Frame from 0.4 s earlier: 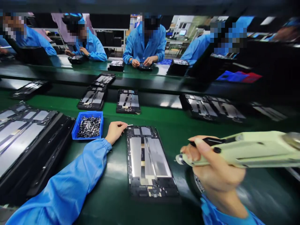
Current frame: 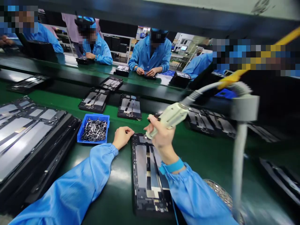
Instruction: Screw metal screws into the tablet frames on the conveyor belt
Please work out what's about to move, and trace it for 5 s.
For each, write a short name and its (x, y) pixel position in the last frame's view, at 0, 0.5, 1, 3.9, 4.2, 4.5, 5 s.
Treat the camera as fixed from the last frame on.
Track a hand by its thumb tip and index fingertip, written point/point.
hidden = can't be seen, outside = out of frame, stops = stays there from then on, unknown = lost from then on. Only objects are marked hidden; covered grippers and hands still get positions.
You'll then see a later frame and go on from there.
cream electric screwdriver: (168, 119) (150, 114) (149, 114) (273, 191) outside (263, 215) (231, 204)
right hand: (149, 116)/(151, 125) (136, 112)/(138, 121) (137, 109)/(140, 120) (231, 170)/(233, 187) (249, 178)/(244, 184) (208, 193)/(199, 191) (189, 190)/(187, 195)

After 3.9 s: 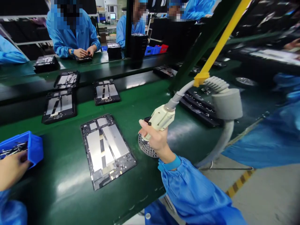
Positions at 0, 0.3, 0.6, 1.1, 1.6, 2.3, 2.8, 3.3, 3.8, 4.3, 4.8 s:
cream electric screwdriver: (159, 120) (169, 122) (129, 154) (121, 157) (170, 144) (169, 118) (169, 119) (124, 111) (82, 104) (77, 106) (72, 103)
small thin metal bracket: hidden hidden hidden hidden (112, 150) (91, 136) (79, 128) (86, 126) hidden hidden hidden
right hand: (138, 122)/(145, 132) (142, 123)/(146, 127) (104, 161)/(109, 159) (98, 167)/(109, 167) (129, 145)/(129, 142) (147, 118)/(153, 128) (147, 118)/(153, 127) unknown

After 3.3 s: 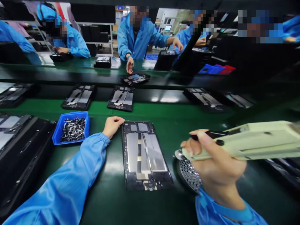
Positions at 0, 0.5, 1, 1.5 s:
cream electric screwdriver: (188, 126) (144, 103) (135, 102) (138, 100)

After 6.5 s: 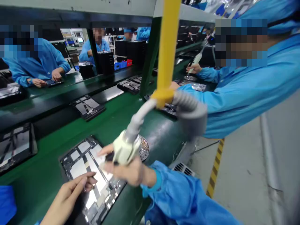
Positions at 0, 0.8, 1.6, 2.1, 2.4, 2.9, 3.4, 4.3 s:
cream electric screwdriver: (126, 148) (133, 121) (134, 122) (110, 127) (63, 134) (49, 141) (48, 143) (47, 135)
small thin metal bracket: hidden (68, 170) (60, 165) (67, 159) hidden hidden hidden hidden
left hand: (91, 176)/(95, 178) (66, 166)/(64, 169) (61, 164)/(56, 169) (65, 160)/(67, 162) (70, 160)/(71, 162) (71, 160)/(74, 160) (70, 160)/(72, 161) (59, 159)/(60, 161)
right hand: (96, 167)/(101, 165) (118, 125)/(124, 130) (118, 125)/(124, 131) (95, 132)/(101, 134) (41, 148)/(59, 150) (32, 154)/(49, 158) (29, 156)/(47, 161) (5, 151)/(26, 153)

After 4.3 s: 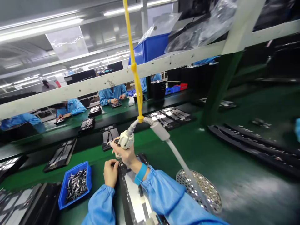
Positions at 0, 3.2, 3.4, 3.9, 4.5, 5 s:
cream electric screwdriver: (124, 142) (206, 169) (163, 185) (155, 195) (216, 166) (209, 165)
small thin metal bracket: hidden hidden hidden (137, 188) (147, 192) (130, 173)
left hand: (117, 162)/(116, 163) (77, 175)/(75, 167) (80, 173)/(82, 170) (132, 185)/(138, 187) (145, 185)/(147, 191) (129, 171)/(126, 171)
right hand: (110, 144)/(113, 149) (176, 167)/(180, 172) (146, 191)/(149, 193) (135, 204)/(143, 209) (184, 164)/(190, 174) (183, 162)/(190, 170)

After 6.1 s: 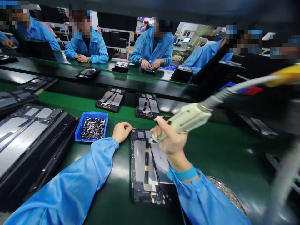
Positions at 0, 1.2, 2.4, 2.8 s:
cream electric screwdriver: (183, 121) (184, 109) hidden hidden
black tablet frame with silver panels: (151, 166) (151, 166) (132, 111) (129, 101)
right hand: (156, 118)/(159, 128) (157, 103)/(154, 109) unknown

